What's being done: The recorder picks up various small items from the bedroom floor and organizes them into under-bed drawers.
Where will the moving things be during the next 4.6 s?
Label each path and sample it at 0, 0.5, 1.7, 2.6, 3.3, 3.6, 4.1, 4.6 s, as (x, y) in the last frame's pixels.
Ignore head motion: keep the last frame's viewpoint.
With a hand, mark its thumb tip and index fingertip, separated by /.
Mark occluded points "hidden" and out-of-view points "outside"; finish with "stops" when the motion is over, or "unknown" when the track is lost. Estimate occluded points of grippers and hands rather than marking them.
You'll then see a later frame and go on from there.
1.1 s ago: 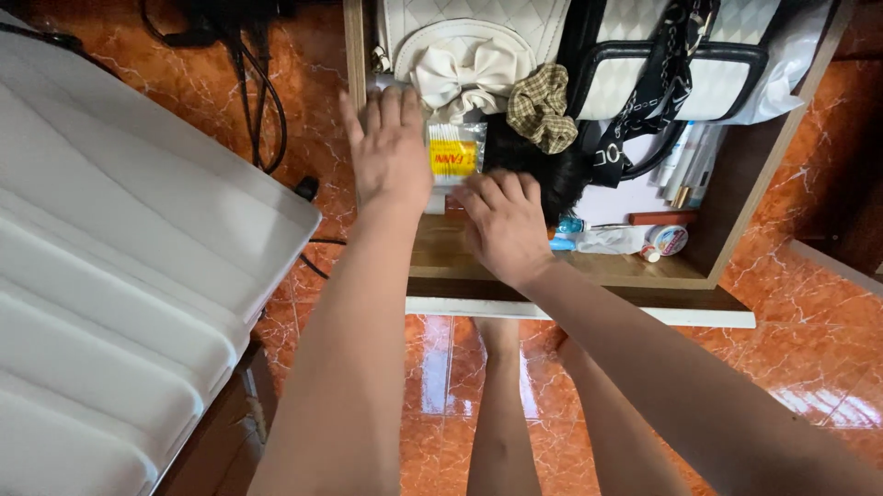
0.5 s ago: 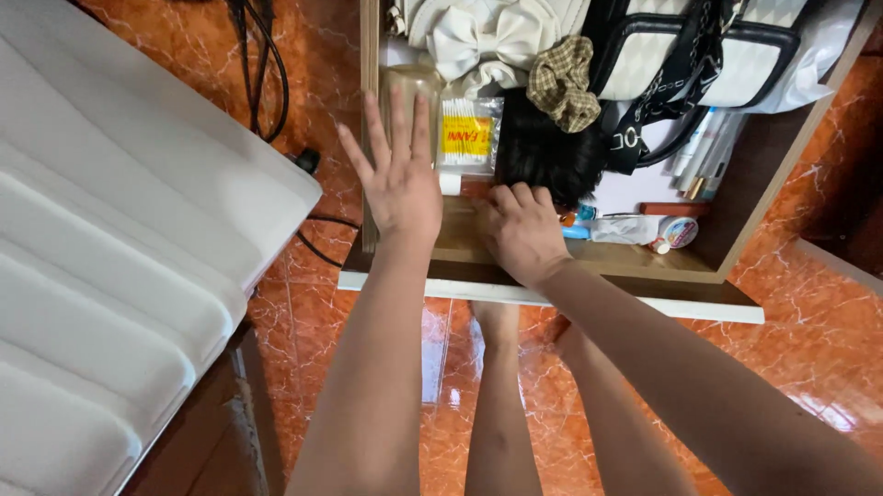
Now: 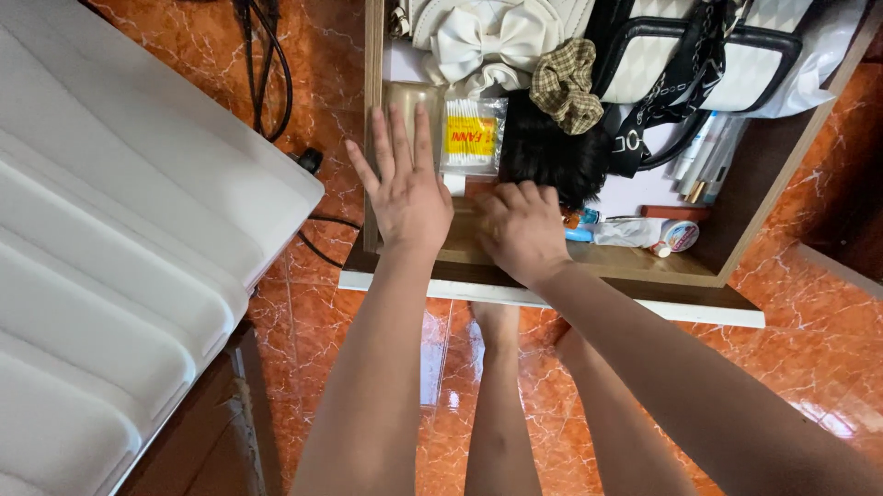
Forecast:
left hand: (436, 187)/(415, 109) (444, 251)/(437, 206) (613, 369)/(590, 317) outside (818, 412)/(802, 341) (801, 419)/(794, 342) (827, 449)/(797, 371) outside
right hand: (483, 236)/(476, 197) (496, 243)/(495, 219) (659, 349)/(650, 317) outside outside outside outside outside

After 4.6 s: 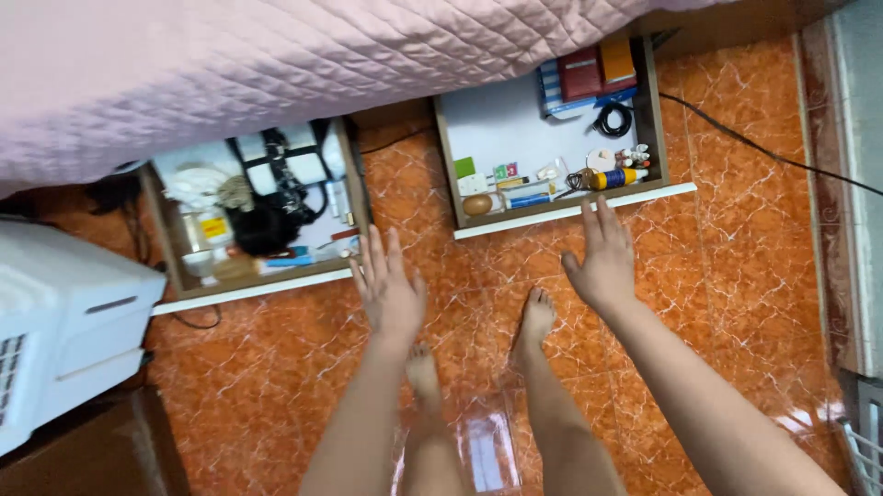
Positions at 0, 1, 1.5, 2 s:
left hand: (416, 277)/(391, 231) (55, 195)/outside (28, 162)/outside (1, 127)/outside
right hand: (564, 254)/(588, 201) (743, 37)/outside outside outside

